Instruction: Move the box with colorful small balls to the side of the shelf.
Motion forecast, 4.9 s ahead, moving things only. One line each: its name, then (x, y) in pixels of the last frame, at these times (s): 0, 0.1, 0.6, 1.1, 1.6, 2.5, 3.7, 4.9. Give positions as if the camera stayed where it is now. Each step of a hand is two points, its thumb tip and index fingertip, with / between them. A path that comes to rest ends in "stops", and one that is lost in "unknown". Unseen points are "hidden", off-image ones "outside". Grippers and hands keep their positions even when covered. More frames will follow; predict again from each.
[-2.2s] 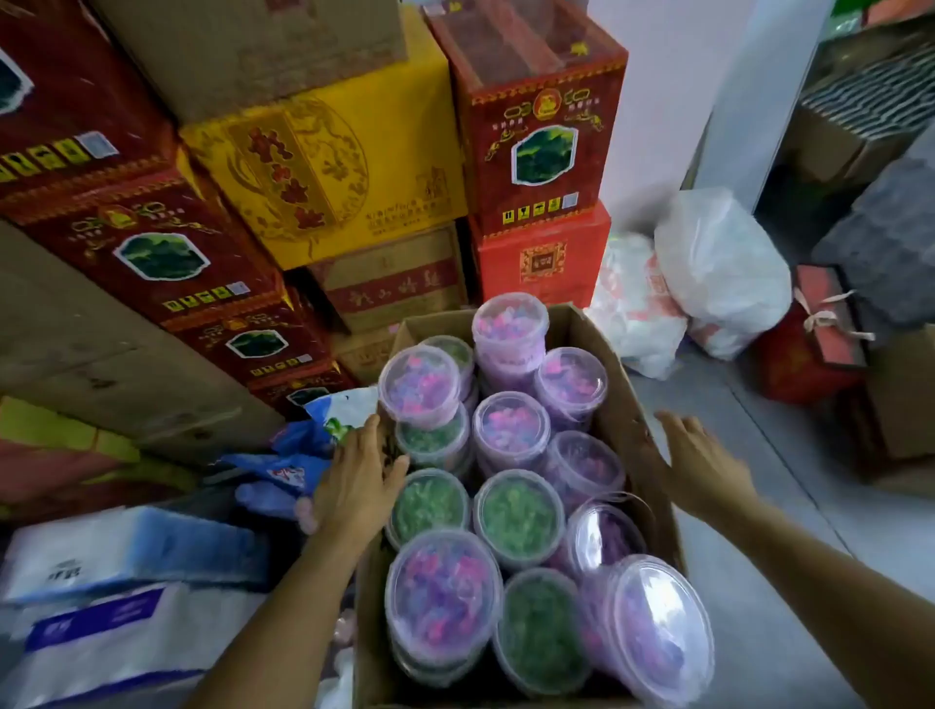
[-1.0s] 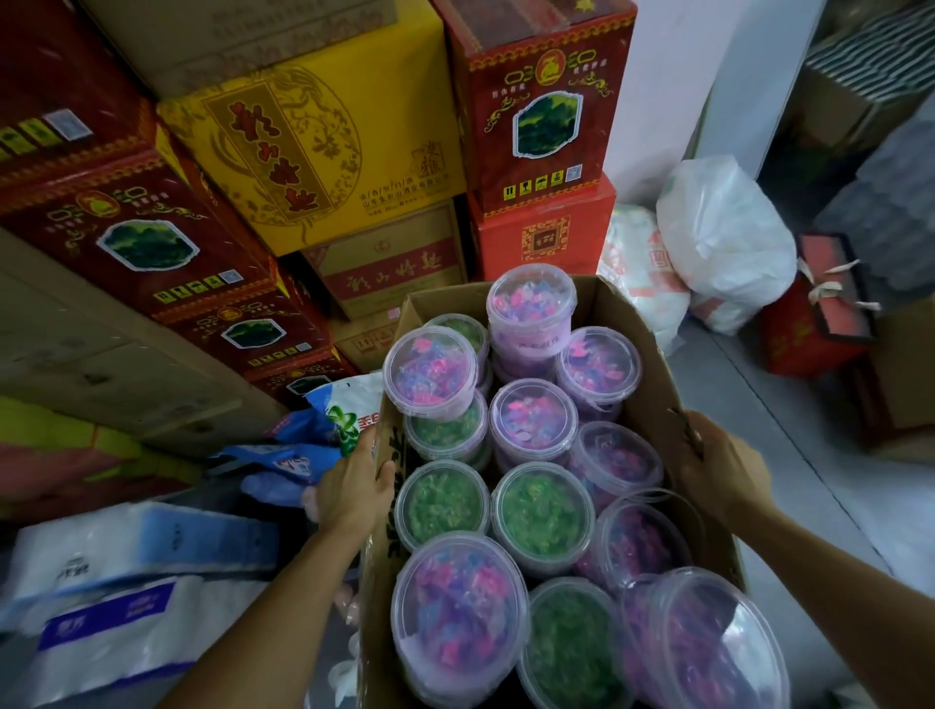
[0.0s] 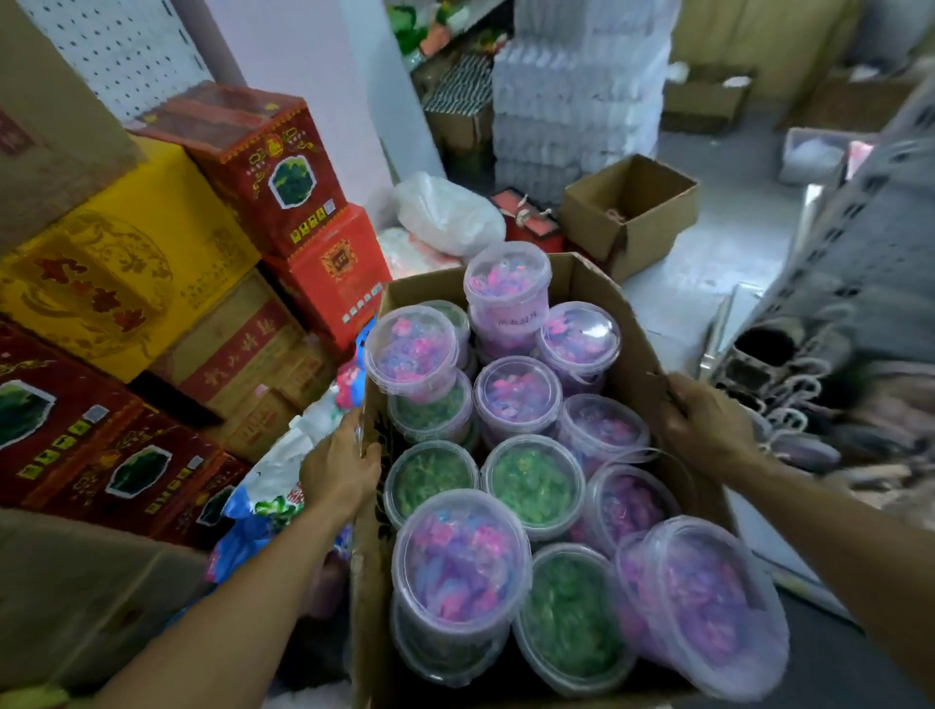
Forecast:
open cardboard box of tubs: (541, 482) (567, 500) outside outside outside hidden hidden hidden
clear tub of pink balls: (412, 352) (447, 359) (738, 494) outside hidden hidden hidden hidden
clear tub of pink balls: (507, 282) (552, 293) outside hidden hidden hidden hidden hidden
clear tub of pink balls: (460, 564) (484, 589) outside outside outside hidden hidden hidden
clear tub of pink balls: (701, 605) (738, 661) outside outside hidden hidden hidden hidden
clear tub of pink balls: (517, 396) (553, 413) (861, 612) outside hidden hidden hidden hidden
clear tub of pink balls: (579, 342) (621, 361) outside outside hidden hidden hidden hidden
left hand: (375, 442)/(365, 410) (402, 449)/(396, 416) (613, 554)/(614, 500) outside outside unknown
right hand: (656, 389)/(662, 396) (702, 415)/(704, 424) outside unknown

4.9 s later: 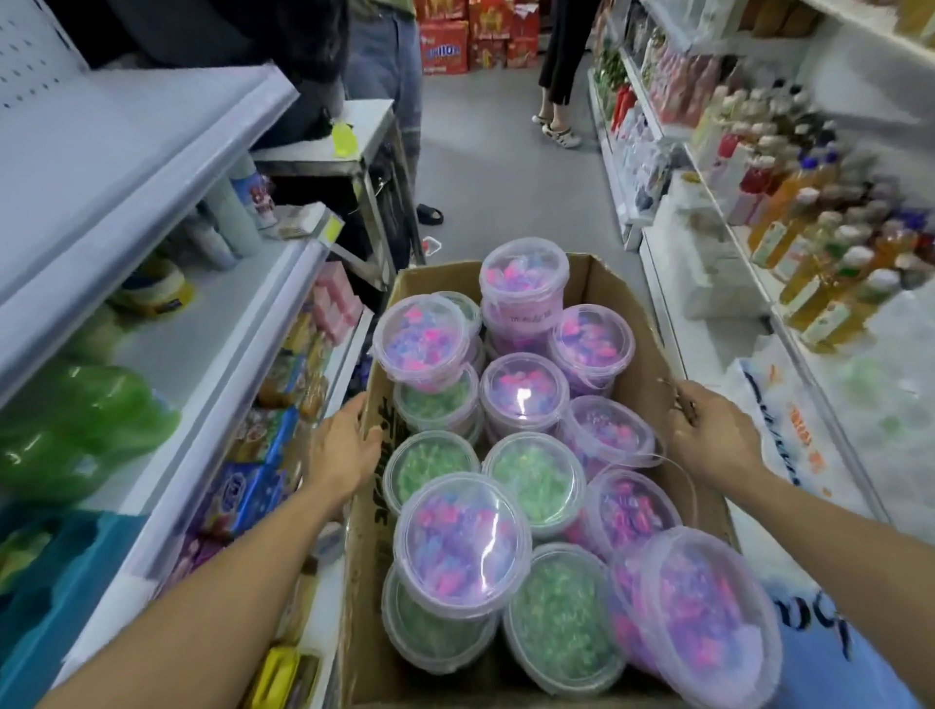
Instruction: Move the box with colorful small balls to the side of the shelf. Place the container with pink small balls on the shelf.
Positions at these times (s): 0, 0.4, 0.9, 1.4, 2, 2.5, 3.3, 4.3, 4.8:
open cardboard box of tubs: (532, 479) (499, 372) (474, 334) (472, 338) stops
clear tub of pink balls: (422, 342) (424, 274) (422, 259) (422, 265) (419, 250) (423, 256) (388, 270) hidden hidden
clear tub of pink balls: (523, 279) (497, 230) (480, 227) (480, 231) (474, 220) (473, 224) (454, 238) outside hidden
clear tub of pink balls: (462, 545) (442, 383) (427, 334) (425, 338) (424, 332) (424, 332) (424, 332) hidden hidden
clear tub of pink balls: (697, 620) (585, 423) (527, 365) (521, 372) (516, 365) (516, 365) (516, 365) hidden hidden
clear tub of pink balls: (524, 392) (492, 309) (473, 284) (471, 290) (467, 283) (467, 283) hidden hidden hidden
clear tub of pink balls: (590, 345) (544, 282) (515, 267) (512, 271) stops
left hand: (376, 423)/(362, 388) (390, 326)/(385, 304) (392, 295)/(389, 277) (393, 297)/(386, 280) (403, 254)/(394, 261) (413, 263)/(409, 270) (373, 265)/(365, 277) unknown
right hand: (679, 405)/(668, 403) (587, 308)/(588, 312) (541, 291)/(541, 291) (541, 304)/(539, 297) (503, 254)/(516, 228) (486, 243)/(480, 227) (468, 241)/(463, 223) outside unknown

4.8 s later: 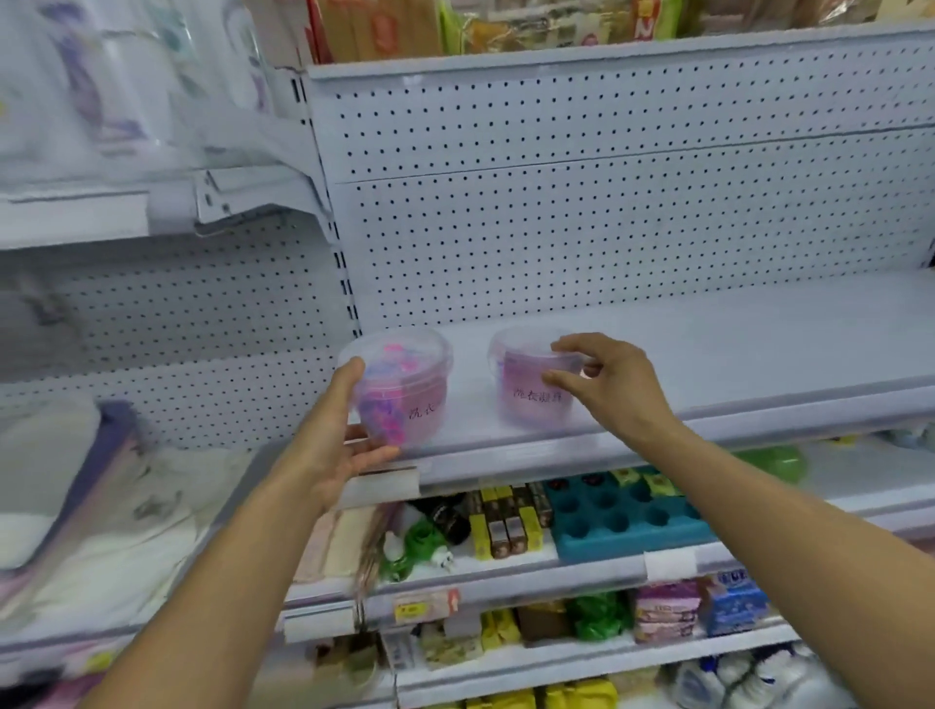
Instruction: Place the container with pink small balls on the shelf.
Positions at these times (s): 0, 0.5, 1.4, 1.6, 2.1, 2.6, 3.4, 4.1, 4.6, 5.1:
clear tub of pink balls: (397, 386) (345, 350) (415, 322) (468, 316) (477, 315) (473, 308) stops
clear tub of pink balls: (535, 374) (443, 338) (410, 316) (403, 312) (407, 316) stops
left hand: (364, 357)/(369, 375) (311, 333)/(324, 351) (381, 292)/(399, 321) (375, 276)/(374, 294) (413, 313)/(403, 303) (430, 312)/(408, 284) outside outside outside outside
right hand: (545, 374)/(553, 347) (458, 336)/(450, 322) (408, 331)/(410, 282) (452, 321)/(468, 278) (463, 316)/(481, 284) (482, 305)/(497, 270) outside outside outside outside

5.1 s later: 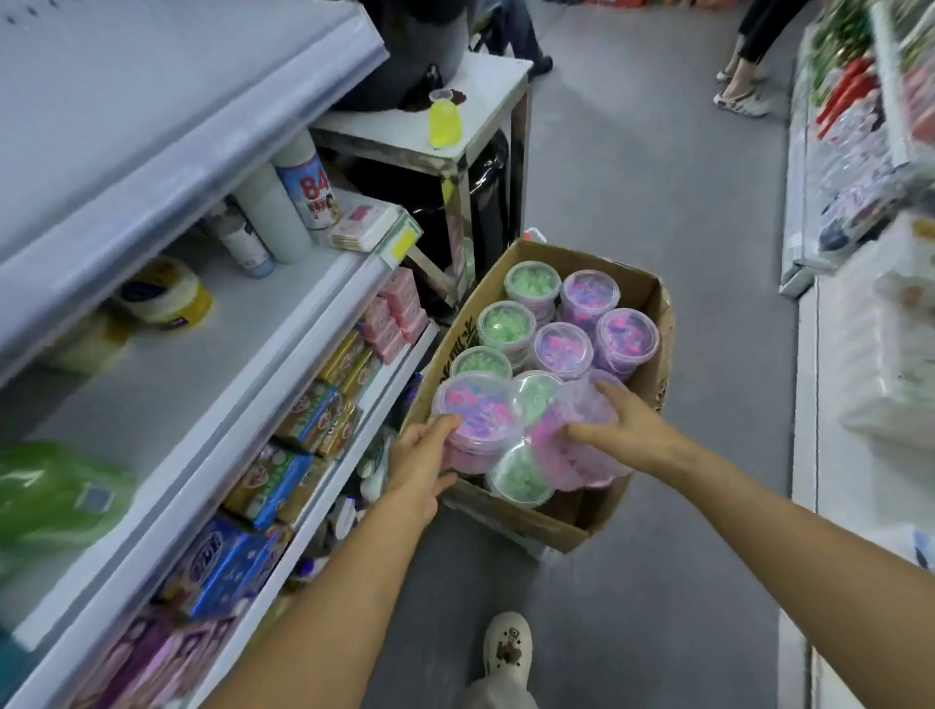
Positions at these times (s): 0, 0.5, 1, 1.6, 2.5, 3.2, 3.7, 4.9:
clear tub of pink balls: (476, 421) (299, 587) hidden hidden hidden outside outside outside
clear tub of pink balls: (579, 436) (472, 548) hidden hidden hidden hidden hidden outside
left hand: (462, 419)/(454, 424) (222, 624)/(241, 590) unknown
right hand: (563, 428)/(590, 391) (438, 566)/(463, 398) unknown

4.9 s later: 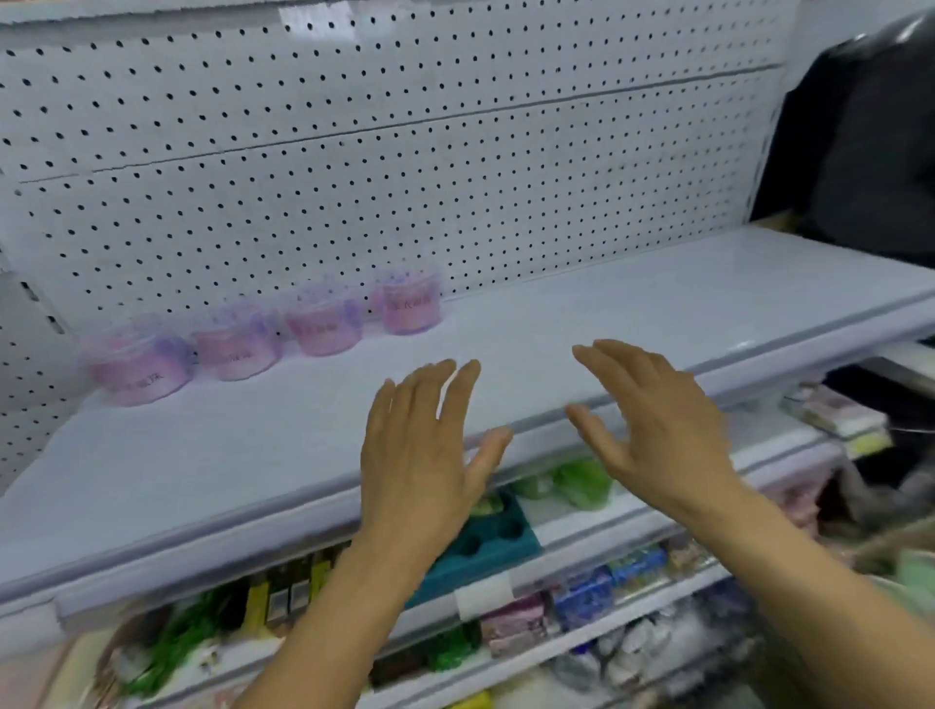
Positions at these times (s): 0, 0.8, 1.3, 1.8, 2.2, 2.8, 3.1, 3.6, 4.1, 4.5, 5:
clear tub of pink balls: hidden outside outside outside outside (931, 621) (745, 639) (270, 670) outside outside outside
clear tub of pink balls: hidden outside outside outside outside outside outside (516, 554) (283, 405) (233, 421) (141, 428)
left hand: (502, 428)/(470, 367) outside outside outside outside (893, 611)/(872, 609) (696, 622)/(683, 628) (213, 667)/(219, 685) outside outside outside
right hand: (575, 405)/(582, 354) outside outside outside outside outside outside (587, 521)/(595, 546) (287, 403)/(324, 398) (319, 378)/(326, 385) (174, 440)/(159, 402)

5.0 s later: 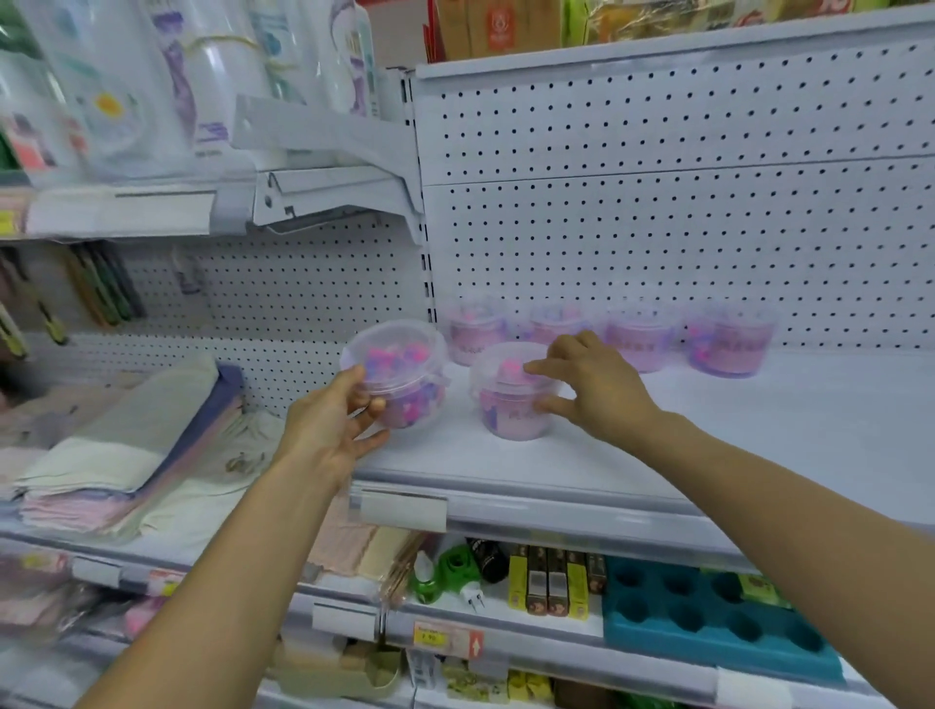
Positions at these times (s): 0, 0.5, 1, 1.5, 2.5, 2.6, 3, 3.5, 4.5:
clear tub of pink balls: (394, 374) (364, 364) (492, 336) (573, 409) (551, 370) (554, 370) (554, 370) hidden hidden
clear tub of pink balls: (516, 389) (456, 367) (450, 389) (464, 367) (467, 362) (468, 362) (468, 362) hidden hidden
left hand: (368, 371)/(366, 388) (332, 358)/(328, 373) (447, 312)/(459, 343) (464, 364)/(461, 348) (474, 374)/(465, 337) (495, 377)/(479, 328) (832, 612)/(771, 481) unknown
right hand: (538, 407)/(531, 372) (452, 364)/(463, 337) (514, 307)/(507, 326) (590, 363)/(599, 387) (558, 391)/(561, 344) (571, 390)/(581, 348) outside unknown

